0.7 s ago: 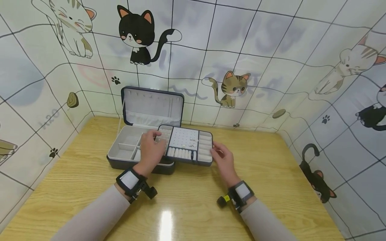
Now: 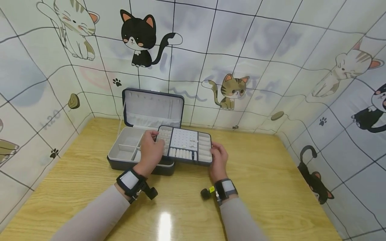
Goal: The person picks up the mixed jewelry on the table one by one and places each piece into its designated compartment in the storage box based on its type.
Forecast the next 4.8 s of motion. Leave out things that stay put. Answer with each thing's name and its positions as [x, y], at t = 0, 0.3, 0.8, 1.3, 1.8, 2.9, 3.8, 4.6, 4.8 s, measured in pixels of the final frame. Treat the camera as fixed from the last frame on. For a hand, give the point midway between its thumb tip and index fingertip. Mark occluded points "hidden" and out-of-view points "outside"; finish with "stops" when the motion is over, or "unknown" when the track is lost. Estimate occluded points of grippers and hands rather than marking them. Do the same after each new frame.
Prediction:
divided jewelry tray with white lining: [184, 145] [184, 145] [182, 144] [176, 143] [165, 138] [149, 143] [146, 144] stops
left hand: [161, 137] [160, 137] [156, 137] [149, 137] [137, 131] [125, 136] [120, 139] stops
right hand: [213, 146] [214, 144] [212, 143] [206, 143] [197, 141] [183, 145] [177, 148] stops

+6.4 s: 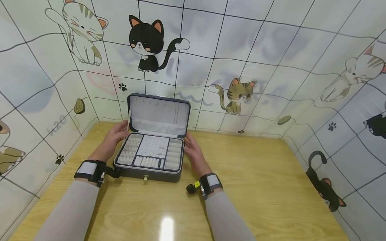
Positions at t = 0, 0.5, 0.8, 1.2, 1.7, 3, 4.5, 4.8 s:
navy jewelry box with hinged lid: [154, 137] [153, 138] [151, 139] [150, 143] [151, 146] [154, 144] stops
left hand: [130, 126] [129, 124] [130, 124] [129, 124] [130, 125] [133, 129] [135, 135] [135, 136]

